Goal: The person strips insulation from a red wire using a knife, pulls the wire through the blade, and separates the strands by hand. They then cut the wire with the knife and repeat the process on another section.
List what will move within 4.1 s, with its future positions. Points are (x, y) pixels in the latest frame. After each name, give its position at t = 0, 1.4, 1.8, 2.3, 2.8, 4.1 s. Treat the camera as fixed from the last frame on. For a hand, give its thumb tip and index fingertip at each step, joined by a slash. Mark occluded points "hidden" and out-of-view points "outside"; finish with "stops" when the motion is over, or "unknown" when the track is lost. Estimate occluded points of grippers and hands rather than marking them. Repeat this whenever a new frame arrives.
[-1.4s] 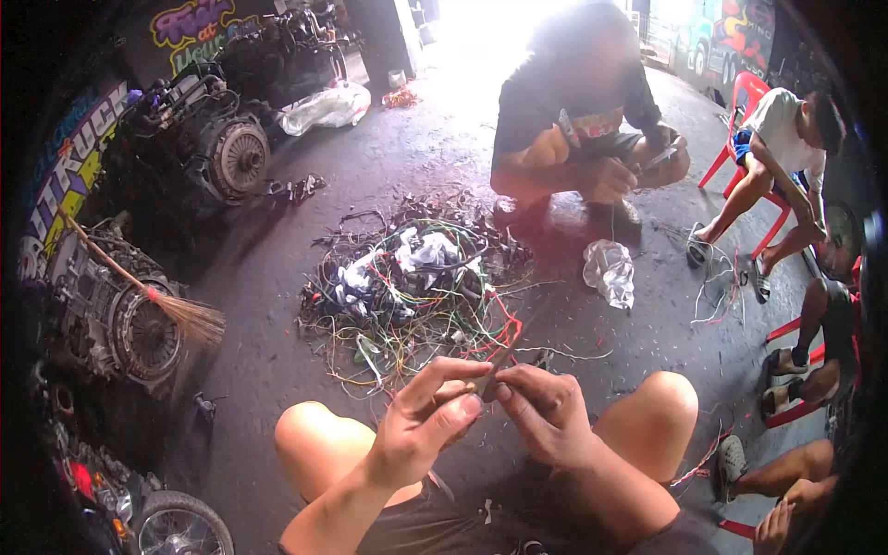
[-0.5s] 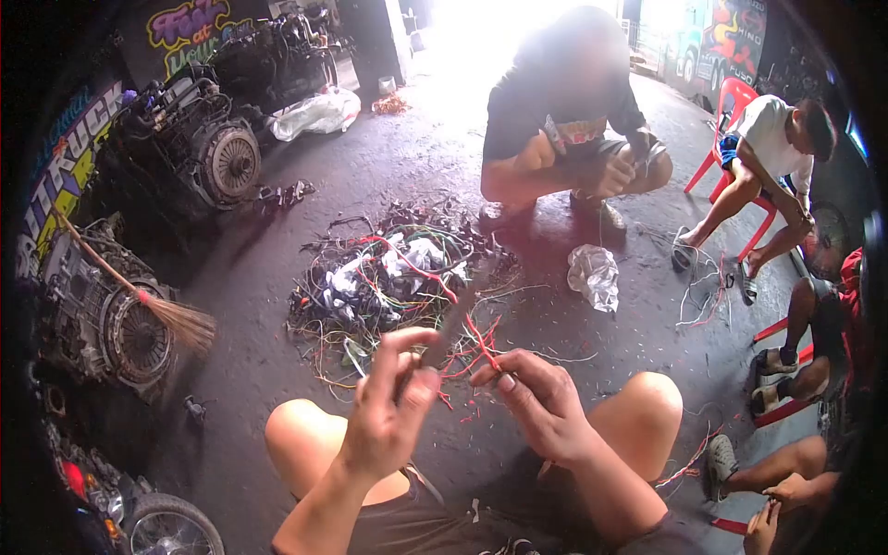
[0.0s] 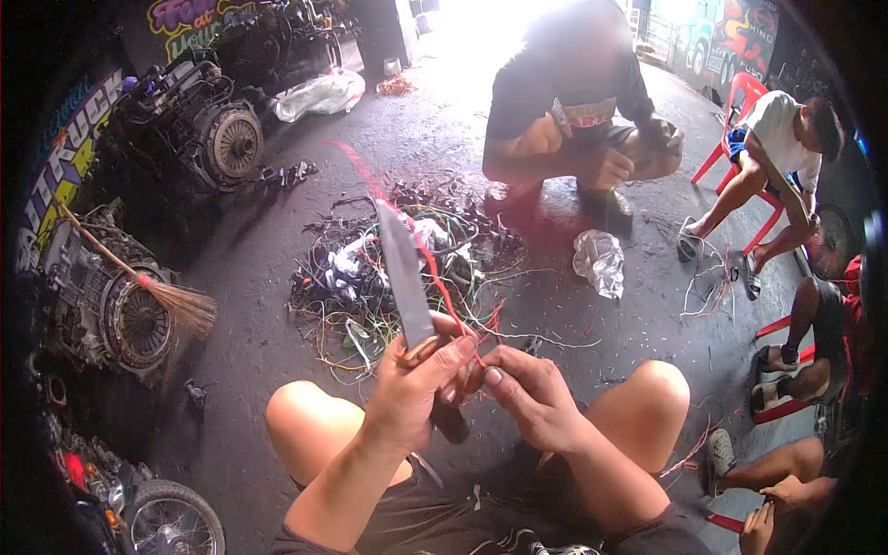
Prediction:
large knife with dark handle: (413, 322) (385, 330) (376, 329) (386, 334) (390, 326) (460, 338)
red insulated wire: (433, 271) (396, 310) (386, 310) (396, 305) (397, 298) (433, 300)
left hand: (465, 339)/(467, 335) (437, 338)/(432, 333) (430, 338)/(422, 333) (441, 345)/(439, 339) (437, 338)/(432, 340) (471, 354)/(463, 330)
right hand: (487, 375)/(475, 381) (470, 359)/(465, 342) (464, 360)/(465, 344) (472, 356)/(474, 374) (464, 366)/(461, 364) (511, 341)/(495, 339)

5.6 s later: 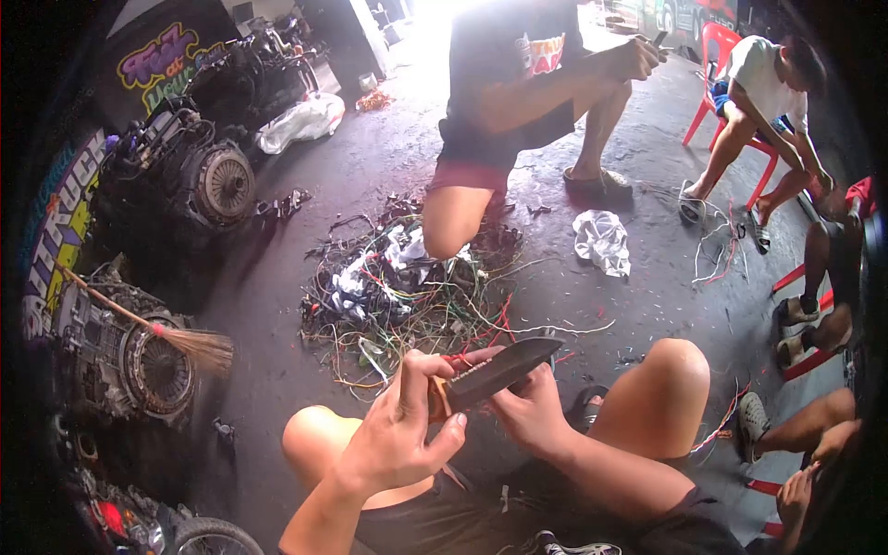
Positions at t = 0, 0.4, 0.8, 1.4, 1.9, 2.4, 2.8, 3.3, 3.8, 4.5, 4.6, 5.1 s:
large knife with dark handle: (472, 386) (464, 385) (463, 380) (322, 339) (413, 343) (419, 376) (419, 372) (412, 377) (365, 355) (360, 358) (348, 355) (357, 322)
red insulated wire: (458, 361) (467, 352) (463, 366) (474, 365) (462, 369) (469, 384) (451, 380) (446, 409) (411, 405) hidden hidden hidden
bare copper wire strands: hidden hidden hidden hidden hidden hidden (469, 375) (470, 377) (446, 303) hidden hidden hidden
left hand: (459, 415)/(441, 369) (458, 413)/(445, 359) (453, 409)/(447, 368) (336, 359)/(343, 342) (419, 367)/(433, 349) (451, 387)/(449, 383) (431, 393)/(428, 384) (437, 411)/(446, 398) (400, 366)/(400, 359) (362, 335)/(370, 329) (350, 333)/(359, 327) (373, 334)/(374, 314)
right hand: (478, 375)/(465, 363) (466, 390)/(455, 374) (470, 398)/(460, 382) (496, 372)/(483, 364) (485, 365)/(476, 365) (472, 388)/(487, 392) (476, 382)/(482, 375) (479, 377)/(483, 368) (504, 359)/(500, 348) (451, 321)/(446, 313) (459, 315)/(464, 313) (436, 297)/(437, 298)

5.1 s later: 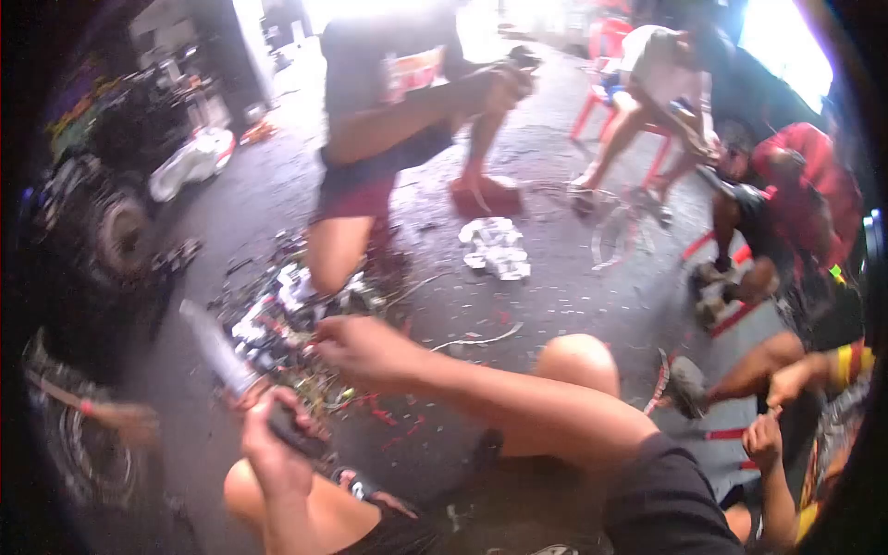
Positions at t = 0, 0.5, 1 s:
large knife with dark handle: (250, 388) (364, 405) (374, 408)
red insulated wire: (314, 341) (356, 381) (354, 390)
left hand: (266, 399)/(264, 377) (338, 413)/(320, 415) (345, 404)/(330, 414)
right hand: (321, 348)/(324, 346) (373, 397)/(351, 377) (381, 409)/(359, 390)

